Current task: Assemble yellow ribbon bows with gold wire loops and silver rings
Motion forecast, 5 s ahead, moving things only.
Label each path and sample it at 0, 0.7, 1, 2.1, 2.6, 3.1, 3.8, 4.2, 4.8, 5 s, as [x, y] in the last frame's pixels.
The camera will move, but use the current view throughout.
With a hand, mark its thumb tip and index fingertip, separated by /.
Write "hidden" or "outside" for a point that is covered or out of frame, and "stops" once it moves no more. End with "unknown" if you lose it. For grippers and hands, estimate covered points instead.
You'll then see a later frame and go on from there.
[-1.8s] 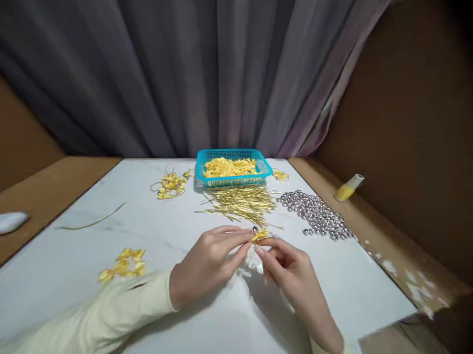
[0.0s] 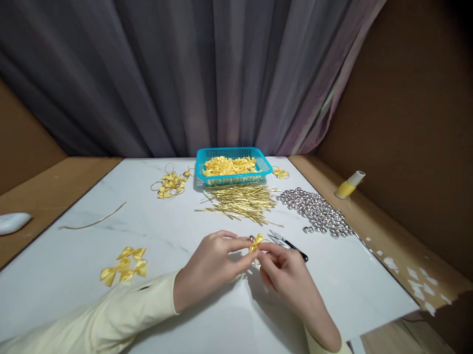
yellow ribbon bow with gold loop and silver bead: [256, 242] [244, 224] [249, 220] [246, 219] [249, 232] [246, 227] [248, 229] [250, 231] [249, 225] [253, 230]
needle with thin yellow thread: hidden hidden hidden [330, 224] hidden hidden hidden hidden [306, 241] hidden
left hand: [253, 252]/[258, 248] [239, 233]/[245, 235] [243, 232]/[249, 232] [239, 225]/[237, 235] [246, 234]/[247, 245] [244, 230]/[245, 237] [246, 232]/[246, 240] [246, 234]/[249, 242] [243, 231]/[247, 233] [249, 234]/[249, 242]
right hand: [257, 250]/[248, 252] [290, 265]/[299, 280] [262, 255]/[262, 244] [348, 219]/[341, 211] [295, 250]/[285, 229] [305, 255]/[291, 256] [294, 262]/[285, 269] [313, 245]/[316, 231] [312, 248]/[312, 258] [289, 254]/[295, 275]

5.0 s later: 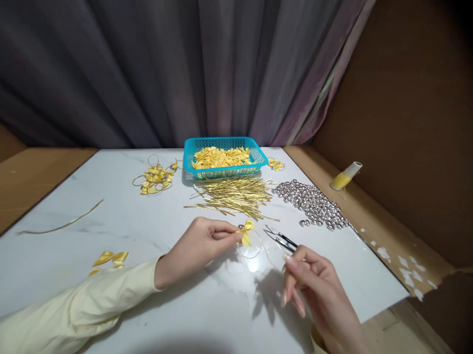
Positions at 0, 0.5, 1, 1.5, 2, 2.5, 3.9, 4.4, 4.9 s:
yellow ribbon bow with gold loop and silver bead: [247, 230] [251, 237] [255, 239] [259, 239] [255, 232] [254, 235] [258, 249] [257, 252] [259, 248]
left hand: [243, 235]/[243, 243] [247, 244]/[250, 256] [251, 245]/[254, 257] [258, 241]/[252, 253] [259, 238]/[249, 247] [257, 241]/[251, 250] [255, 253]/[255, 258] [257, 262]/[257, 268] [257, 254]/[257, 258]
right hand: [287, 257]/[295, 279] [254, 260]/[249, 278] [254, 260]/[252, 282] [255, 263]/[246, 275] [257, 265]/[253, 256] [271, 261]/[267, 248] [273, 253]/[272, 265] [269, 246]/[268, 259] [272, 261]/[280, 280]

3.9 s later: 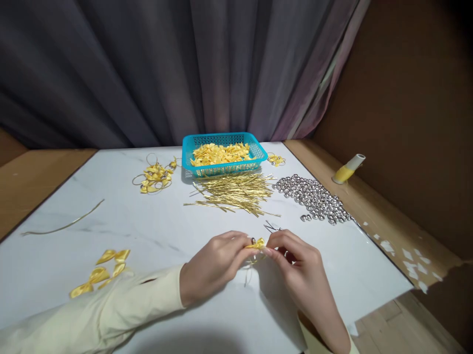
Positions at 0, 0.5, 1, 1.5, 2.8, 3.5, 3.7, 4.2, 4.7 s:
left hand: [254, 249]/[255, 254] [256, 258]/[257, 264] [256, 250]/[256, 255] [251, 258]/[258, 256] [259, 253]/[253, 263] [259, 243]/[258, 253] [260, 241]/[256, 249] stops
right hand: [272, 248]/[271, 261] [268, 243]/[267, 255] [271, 257]/[279, 276] [265, 250]/[270, 265] [270, 262]/[278, 283] [267, 265]/[255, 270] [263, 265]/[259, 258] [257, 262]/[252, 255] [257, 261]/[250, 264]

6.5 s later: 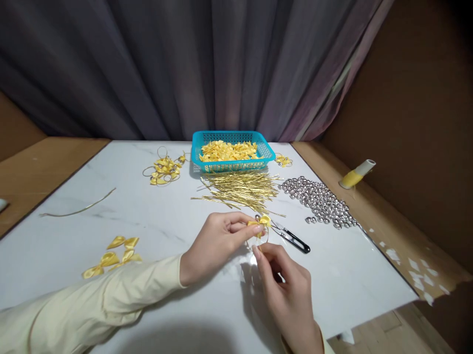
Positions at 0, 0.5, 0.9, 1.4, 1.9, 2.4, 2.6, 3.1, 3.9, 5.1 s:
yellow ribbon bow with gold loop and silver bead: [262, 224] [257, 211] [261, 223] [265, 232] [266, 237] [266, 239] [268, 241] [265, 239] [262, 259] [263, 249]
needle with thin yellow thread: [254, 257] [264, 281] [262, 279] [260, 277] [259, 275] [257, 277] [257, 278] [258, 273] [252, 291] [255, 288]
left hand: [263, 228]/[262, 233] [259, 218]/[255, 224] [266, 226]/[261, 234] [269, 238]/[265, 246] [269, 244]/[264, 250] [271, 242]/[266, 248] [270, 242]/[265, 248] [268, 241]/[262, 249] [265, 264]/[261, 270] [268, 257]/[261, 261]
right hand: [261, 258]/[256, 262] [258, 291]/[264, 303] [273, 267]/[281, 247] [262, 257]/[261, 264] [260, 257]/[252, 263] [258, 256]/[256, 273] [258, 256]/[256, 276] [257, 257]/[257, 275] [263, 252]/[275, 264] [266, 241]/[280, 254]

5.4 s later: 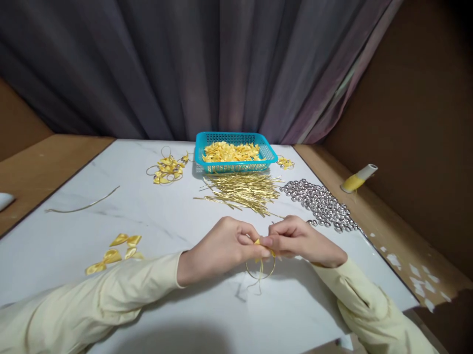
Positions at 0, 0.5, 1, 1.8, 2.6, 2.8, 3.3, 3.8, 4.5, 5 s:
yellow ribbon bow with gold loop and silver bead: [265, 248] [269, 250] [269, 256] [267, 258] [269, 260] [268, 264] [266, 256] [265, 246] [263, 254] [264, 251]
needle with thin yellow thread: [259, 277] [270, 233] [273, 246] hidden [275, 247] [279, 236] [279, 224] [276, 218] [274, 219] [271, 219]
left hand: [270, 254]/[263, 259] [274, 257]/[267, 259] [272, 264]/[265, 267] [268, 264]/[263, 269] [267, 267]/[261, 269] [266, 271]/[261, 271] [268, 263]/[262, 264] [269, 254]/[261, 255] [270, 259]/[265, 265] [272, 258]/[265, 263]
right hand: [263, 243]/[283, 259] [283, 203]/[289, 220] [275, 220]/[295, 231] [278, 255]/[278, 258] [289, 235]/[284, 250] [297, 221]/[289, 234] [298, 214]/[289, 225] [295, 213]/[287, 222] [294, 214]/[282, 220] [289, 214]/[280, 221]

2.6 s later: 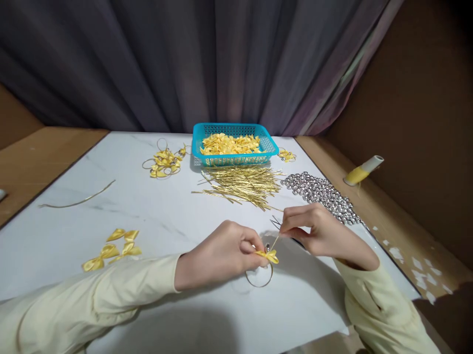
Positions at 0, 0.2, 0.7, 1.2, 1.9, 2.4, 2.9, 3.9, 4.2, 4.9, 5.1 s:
yellow ribbon bow with gold loop and silver bead: [268, 256] [267, 260] [266, 252] [264, 242] [262, 250] [264, 247] [270, 242] [271, 242] [272, 238] [268, 245] [269, 241]
needle with thin yellow thread: [275, 242] [279, 231] [279, 219] [276, 213] [273, 213] [271, 214] [273, 218] [275, 218] [273, 216] stops
left hand: [266, 263]/[261, 265] [266, 267]/[260, 267] [267, 260]/[261, 260] [268, 250]/[260, 251] [270, 256]/[264, 261] [272, 255]/[265, 259] [278, 255]/[267, 257] [279, 251]/[265, 258] [276, 241]/[272, 254] [275, 251]/[268, 257] [274, 249]/[269, 251]
right hand: [290, 230]/[284, 245] [298, 215]/[289, 229] [299, 208]/[290, 219] [295, 207]/[287, 216] [295, 208]/[282, 214] [289, 208]/[280, 215] [293, 203]/[281, 210] [291, 200]/[282, 208] [292, 201]/[282, 209] [300, 196]/[287, 202] [298, 195]/[287, 203]

